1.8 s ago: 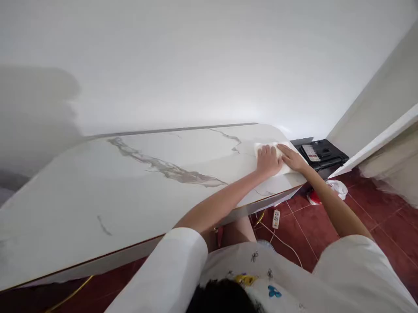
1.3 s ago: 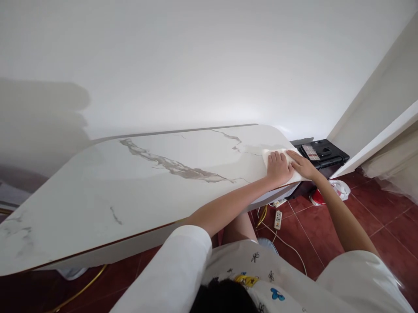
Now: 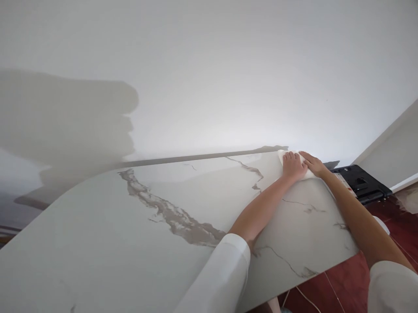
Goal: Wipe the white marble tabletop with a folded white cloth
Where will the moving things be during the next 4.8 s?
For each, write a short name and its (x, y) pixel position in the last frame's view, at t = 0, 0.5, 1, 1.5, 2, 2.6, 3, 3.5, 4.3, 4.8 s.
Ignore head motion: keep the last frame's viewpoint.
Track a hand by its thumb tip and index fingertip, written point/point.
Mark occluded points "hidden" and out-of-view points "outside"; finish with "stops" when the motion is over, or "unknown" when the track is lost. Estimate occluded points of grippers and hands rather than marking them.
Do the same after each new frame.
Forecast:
folded white cloth: (296, 164) (293, 161) (281, 168) (251, 186) (129, 282) outside (53, 239) (98, 190) (119, 197) (77, 254)
left hand: (303, 162)/(297, 157) (299, 159)/(293, 154) (287, 167)/(283, 160) (253, 189)/(252, 177) (111, 301)/(138, 251) outside (33, 243)/(48, 216) (86, 189)/(99, 175) (109, 197)/(122, 181) (55, 258)/(81, 224)
right hand: (303, 160)/(297, 153) (301, 157)/(295, 150) (290, 164)/(286, 156) (259, 181)/(256, 169) (131, 285)/(137, 240) outside/(20, 277) (47, 240)/(71, 211) (95, 187)/(109, 174) (118, 197)/(133, 178) (66, 257)/(92, 221)

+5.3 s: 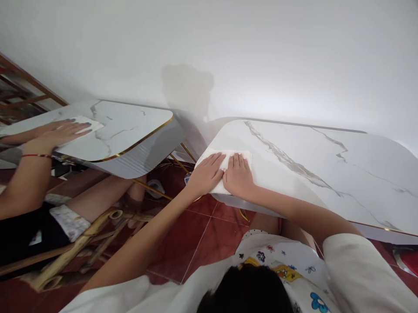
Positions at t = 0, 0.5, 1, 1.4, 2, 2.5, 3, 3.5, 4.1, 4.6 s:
folded white cloth: (227, 170) (245, 164) (254, 143) (258, 130) (263, 122) (271, 129) (261, 149) (247, 171) (261, 180) (269, 148)
left hand: (222, 169)/(227, 156) (244, 166)/(244, 154) (253, 142)/(253, 135) (255, 129)/(257, 124) (261, 122)/(263, 117) (269, 127)/(272, 122) (258, 148)/(263, 140) (243, 169)/(248, 157) (258, 179)/(260, 164) (268, 148)/(270, 140)
right hand: (226, 170)/(232, 156) (248, 166)/(250, 153) (257, 142)/(257, 134) (260, 130)/(259, 123) (267, 122)/(266, 118) (273, 129)/(276, 122) (263, 150)/(268, 140) (247, 171)/(251, 155) (264, 180)/(263, 165) (273, 148)/(273, 139)

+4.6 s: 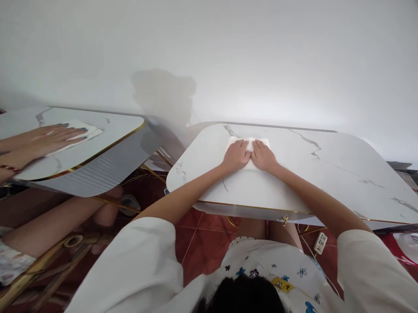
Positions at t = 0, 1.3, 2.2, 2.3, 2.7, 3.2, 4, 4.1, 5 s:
folded white cloth: (249, 151) (262, 134) (255, 152) (254, 156) (251, 166) (252, 179) (273, 159) (273, 154) (271, 149)
left hand: (248, 151)/(250, 143) (259, 133)/(262, 128) (253, 153)/(255, 144) (252, 155)/(254, 146) (248, 165)/(249, 154) (251, 179)/(252, 165) (271, 161)/(273, 154) (271, 155)/(273, 149) (255, 138)/(256, 131)
right hand: (253, 151)/(253, 142) (265, 134)/(266, 127) (258, 153)/(260, 143) (257, 156)/(259, 145) (254, 166)/(255, 154) (256, 180)/(255, 165) (279, 159)/(274, 158) (278, 153)/(273, 151) (286, 132)/(285, 133)

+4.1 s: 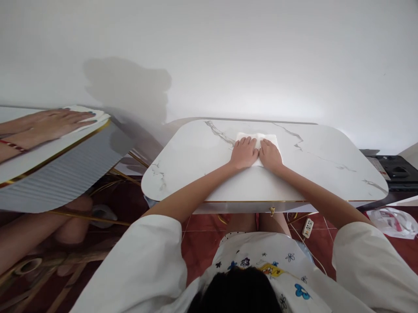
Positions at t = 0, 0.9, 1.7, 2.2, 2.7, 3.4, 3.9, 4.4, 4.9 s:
folded white cloth: (257, 148) (256, 143) (239, 124) (244, 144) (250, 147) (251, 146) (253, 139) (249, 116) (250, 142)
left hand: (255, 149)/(257, 143) (239, 132)/(239, 125) (221, 93)/(227, 91) (235, 116)/(236, 120) (231, 137)/(237, 132) (237, 134)/(231, 130) (237, 128)/(237, 124) (231, 109)/(221, 93) (235, 135)/(235, 124)
right hand: (262, 147)/(258, 145) (269, 125)/(269, 126) (256, 117)/(251, 110) (258, 111)/(258, 117) (264, 140)/(262, 137) (268, 123)/(264, 132) (269, 120)/(266, 128) (269, 114)/(286, 78) (270, 137)/(269, 128)

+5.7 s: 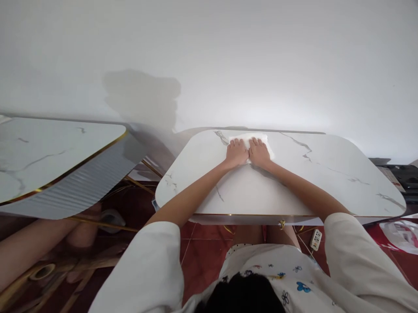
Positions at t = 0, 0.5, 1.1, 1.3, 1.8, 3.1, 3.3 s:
folded white cloth: (249, 148) (249, 135) (257, 136) (258, 139) (259, 148) (252, 147) (250, 139)
left hand: (245, 150)/(242, 141) (245, 135)/(245, 127) (253, 137)/(253, 128) (253, 141)/(254, 132) (253, 149)/(254, 139) (253, 146)/(253, 139) (249, 139)/(250, 133)
right hand: (251, 147)/(251, 141) (250, 134)/(249, 128) (258, 136)/(258, 130) (258, 140)/(259, 134) (256, 150)/(258, 140) (255, 147)/(256, 141) (254, 140)/(254, 134)

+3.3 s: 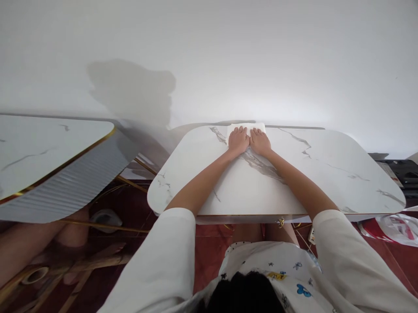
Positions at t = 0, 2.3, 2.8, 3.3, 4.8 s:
folded white cloth: (247, 136) (272, 182) (271, 182) (267, 186) (262, 133)
left hand: (246, 135)/(247, 129) (270, 188)/(271, 172) (269, 187)/(270, 173) (268, 192)/(268, 177) (262, 134)/(262, 128)

